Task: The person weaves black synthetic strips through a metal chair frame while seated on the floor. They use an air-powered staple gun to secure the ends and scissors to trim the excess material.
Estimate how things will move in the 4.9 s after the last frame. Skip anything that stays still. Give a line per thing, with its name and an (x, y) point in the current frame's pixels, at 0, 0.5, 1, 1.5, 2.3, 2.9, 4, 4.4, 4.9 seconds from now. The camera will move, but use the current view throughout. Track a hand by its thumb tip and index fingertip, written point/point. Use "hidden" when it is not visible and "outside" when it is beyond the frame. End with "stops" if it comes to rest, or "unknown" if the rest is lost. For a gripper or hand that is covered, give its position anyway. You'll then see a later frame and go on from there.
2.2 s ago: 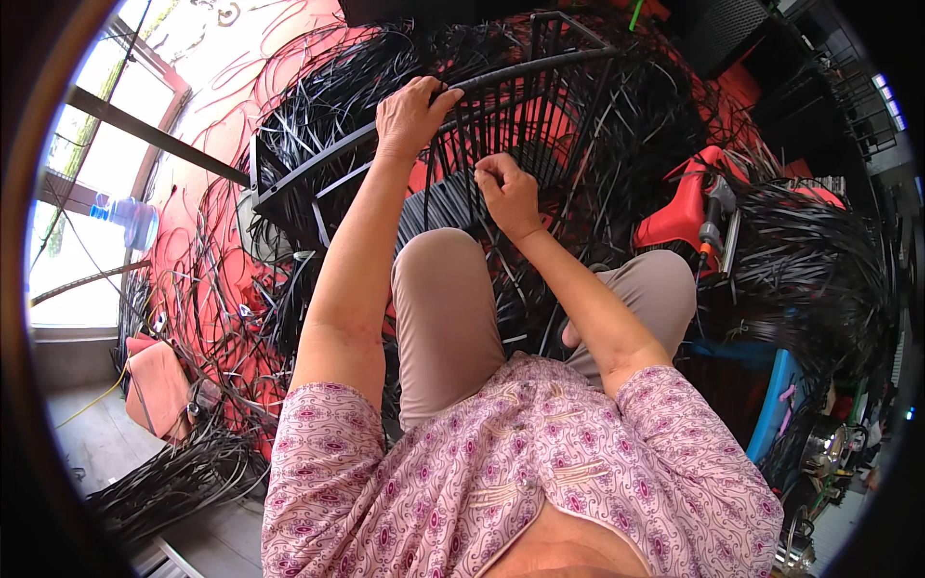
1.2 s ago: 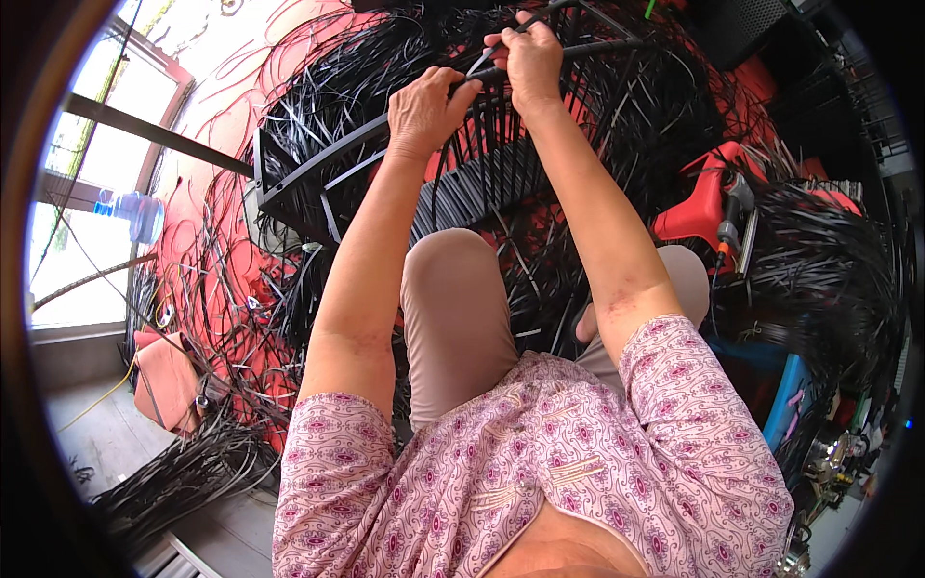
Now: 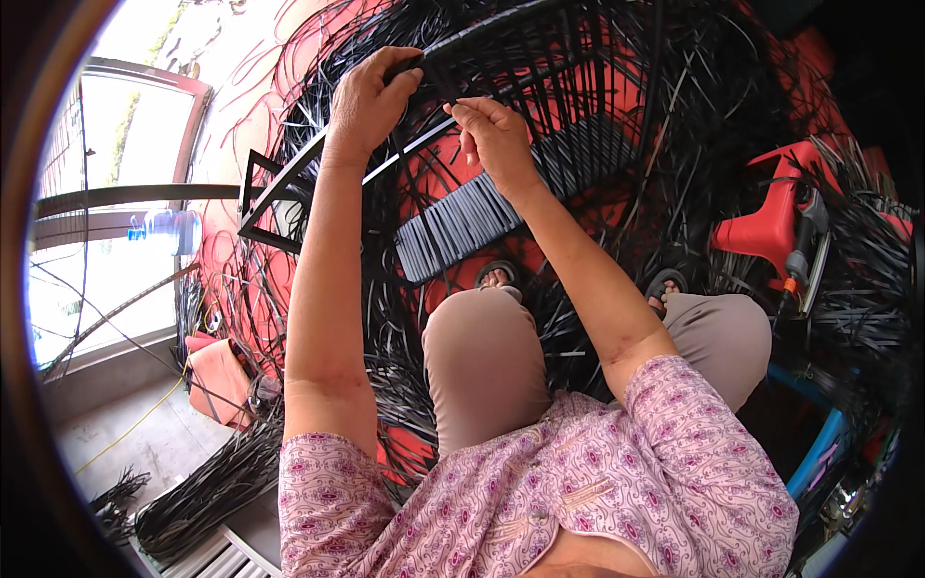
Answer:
gray pneumatic staple gun: (808, 243) (808, 243) (808, 243) (808, 243) (808, 243) (811, 227) (511, 138) (492, 128) (481, 126)
black synthetic weaving strip: (439, 90) (437, 89) (438, 86) (436, 88) (407, 76) (439, 88) (426, 67) stops
left hand: (414, 73)/(415, 57) (409, 71)/(411, 54) (413, 69)/(413, 56) (410, 71)/(408, 60) (379, 55)/(383, 42) (414, 63)/(411, 52) stops
right hand: (457, 109)/(447, 111) (455, 104)/(443, 109) (453, 103)/(445, 107) (450, 105)/(446, 112) (598, 227)/(609, 201) (797, 224)/(807, 228) (515, 173)/(521, 119) (503, 159)/(502, 111) (494, 162)/(498, 106)

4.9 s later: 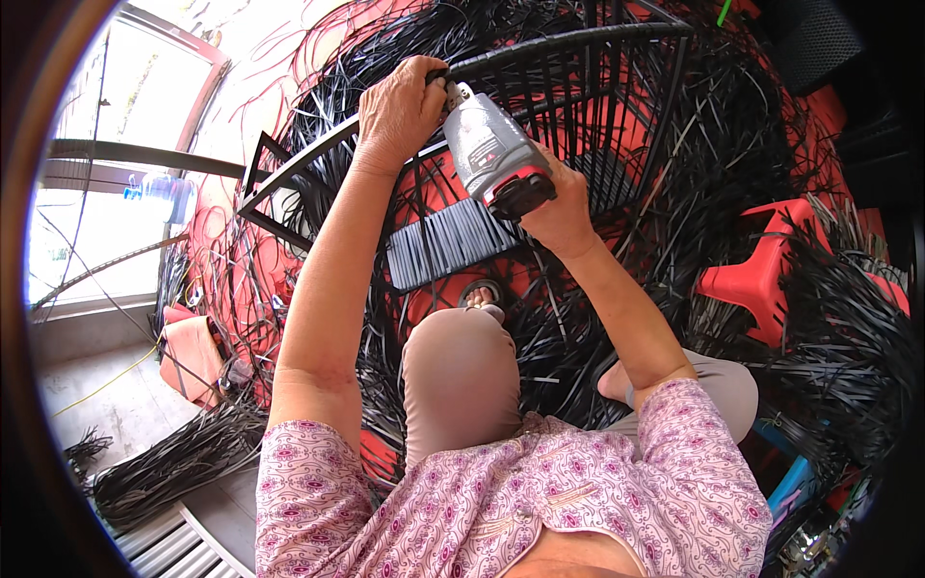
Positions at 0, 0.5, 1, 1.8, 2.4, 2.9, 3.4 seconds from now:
black metal chair frame: (470, 152) (472, 151) (470, 154) (494, 179) (507, 199) (477, 211) (482, 195)
gray pneumatic staple gun: (496, 153) (490, 153) (484, 155) (802, 271) (799, 289) stops
black synthetic weaving strip: (447, 79) (448, 79) (444, 81) (477, 135) (496, 166) (452, 126) hidden
left hand: (440, 81)/(438, 69) (443, 81)/(439, 69) (439, 82)/(437, 69) (467, 113)/(452, 90) (476, 158)/(467, 138) (485, 160)/(479, 137) (486, 149)/(474, 130)
right hand: (501, 187)/(513, 134) (496, 184)/(513, 135) (497, 182)/(511, 143) (800, 285)/(814, 265) (576, 56)/(574, 45) (428, 102)/(422, 107) unknown

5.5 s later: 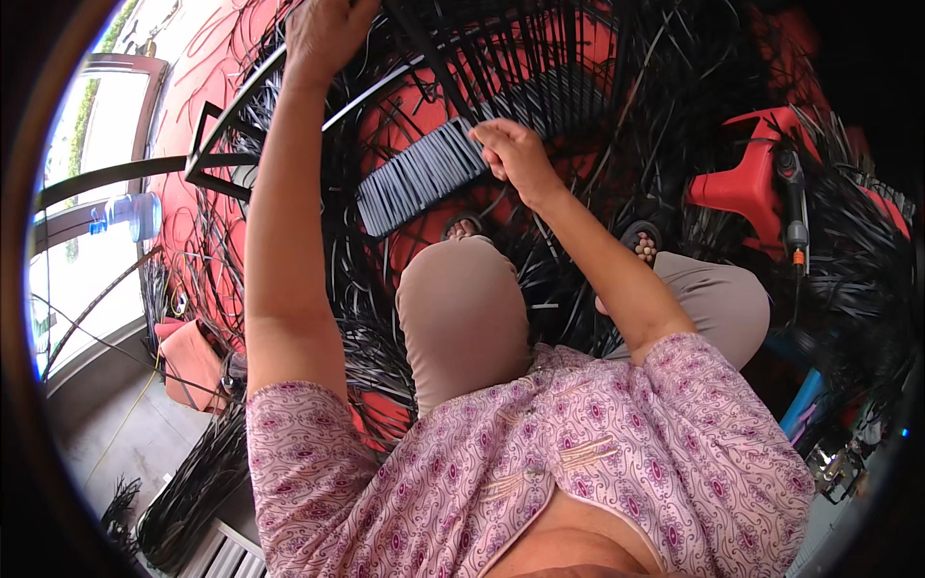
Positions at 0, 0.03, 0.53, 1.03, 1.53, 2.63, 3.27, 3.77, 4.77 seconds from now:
black synthetic weaving strip: (451, 90) (458, 117) (453, 121) (460, 136) (458, 142) (469, 138) stops
left hand: outside outside (445, 125)/(431, 108) (451, 135)/(443, 123) (451, 136)/(442, 124) unknown
right hand: (484, 139)/(476, 150) (485, 148)/(478, 159) (464, 131)/(460, 139) (466, 144)/(462, 151) (465, 148)/(463, 153) (475, 145)/(472, 150) stops

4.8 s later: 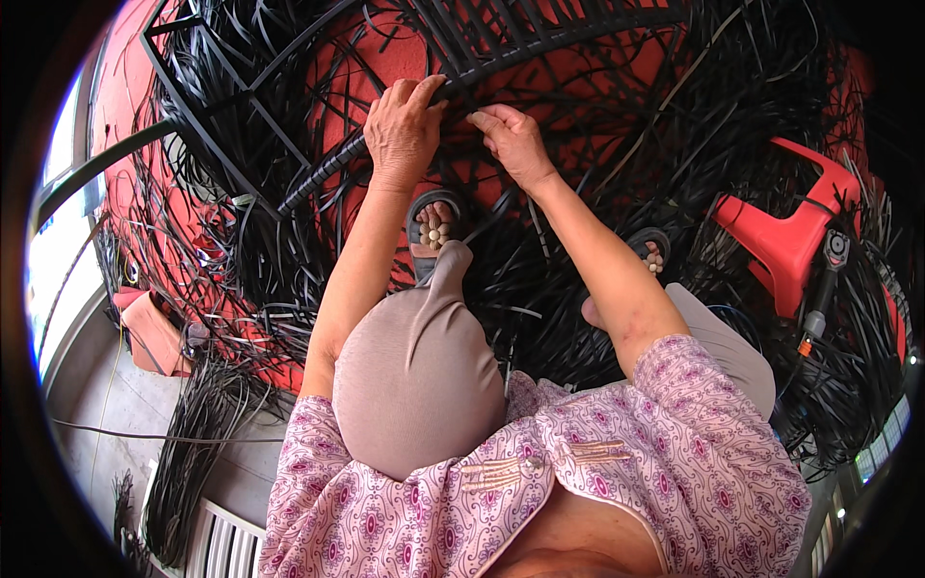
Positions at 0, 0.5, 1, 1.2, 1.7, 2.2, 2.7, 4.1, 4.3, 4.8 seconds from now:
black metal chair frame: (412, 46) (410, 29) (387, 1) (470, 59) (539, 76) outside (531, 27) (487, 25) (474, 6) outside
black synthetic weaving strip: (467, 107) (456, 87) hidden hidden (774, 3) outside (728, 174) (530, 57) (523, 21) outside
right hand: (473, 117)/(470, 123) (461, 88)/(457, 90) unknown

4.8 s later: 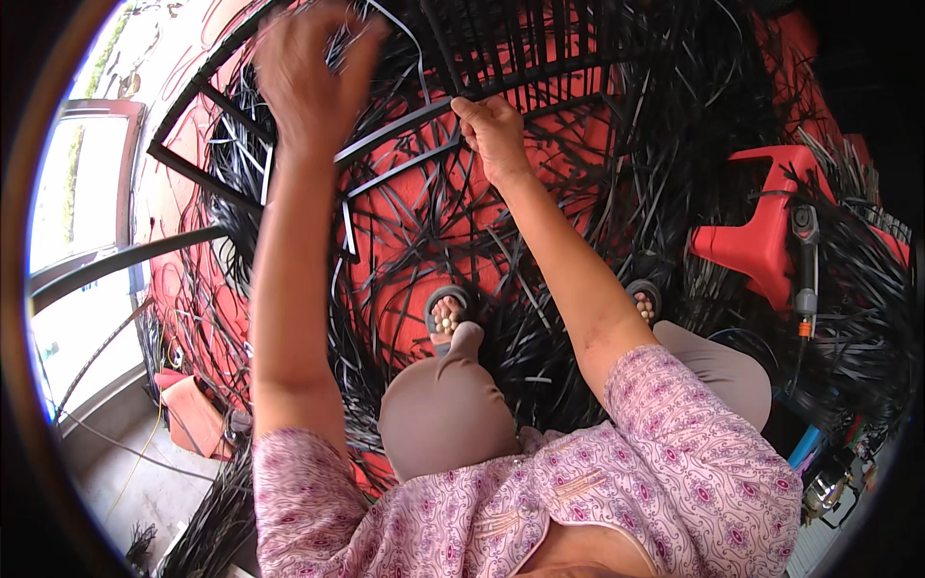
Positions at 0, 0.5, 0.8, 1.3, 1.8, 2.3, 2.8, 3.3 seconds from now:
black metal chair frame: (419, 108) (441, 134) (481, 172) (485, 180) (484, 174) (485, 162) stops
black synthetic weaving strip: (452, 84) (461, 55) (472, 106) (482, 128) (480, 125) (480, 128) (481, 128) (481, 119)
left hand: (390, 50)/(363, 20) (419, 97)/(395, 95) (437, 141)/(423, 139) (446, 152)/(435, 149) (443, 145)/(429, 141) (464, 155)/(458, 142) (484, 135)/(494, 139) (479, 131)/(487, 136)
right hand: (454, 103)/(470, 116) (462, 63)/(473, 79) (475, 110)/(482, 122) (487, 135)/(488, 138) (482, 131)/(482, 131) (484, 139)/(482, 144) (491, 154)/(485, 157) (731, 171)/(734, 156)

